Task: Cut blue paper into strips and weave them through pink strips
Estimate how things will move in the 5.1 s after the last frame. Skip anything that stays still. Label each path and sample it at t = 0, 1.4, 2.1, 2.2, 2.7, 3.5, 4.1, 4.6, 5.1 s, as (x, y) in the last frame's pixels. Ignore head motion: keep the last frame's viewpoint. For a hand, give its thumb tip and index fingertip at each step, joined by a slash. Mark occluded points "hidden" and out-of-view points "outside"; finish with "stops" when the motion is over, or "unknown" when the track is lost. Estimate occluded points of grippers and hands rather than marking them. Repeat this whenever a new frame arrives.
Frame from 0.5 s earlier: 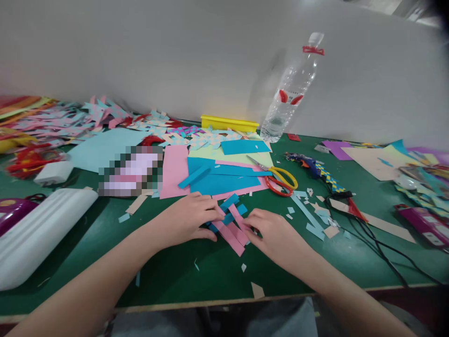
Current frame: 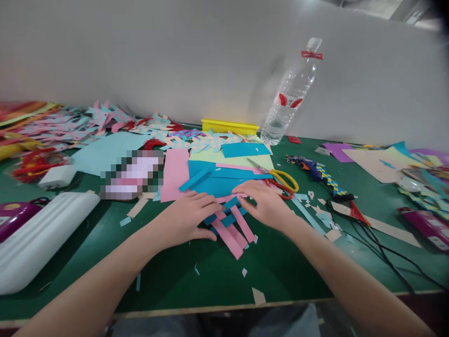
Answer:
woven pink and blue paper strips: (230, 225) (228, 228) (228, 229) (229, 228) (229, 231) (230, 234) (233, 235) (234, 236) (229, 234)
left hand: (217, 239)/(224, 212) (211, 225)/(222, 212) (220, 235)/(231, 215) (220, 234)/(231, 218) (218, 234)/(234, 215) (209, 225)/(215, 219) (212, 226)/(217, 221) (214, 228)/(217, 222) (211, 222)/(216, 216)
right hand: (242, 199)/(233, 196) (237, 226)/(229, 211) (242, 223)/(232, 208) (240, 224)/(231, 210) (242, 231)/(236, 214) (242, 228)/(236, 214) (257, 254)/(234, 211) (250, 251)/(232, 214) (249, 246)/(234, 210)

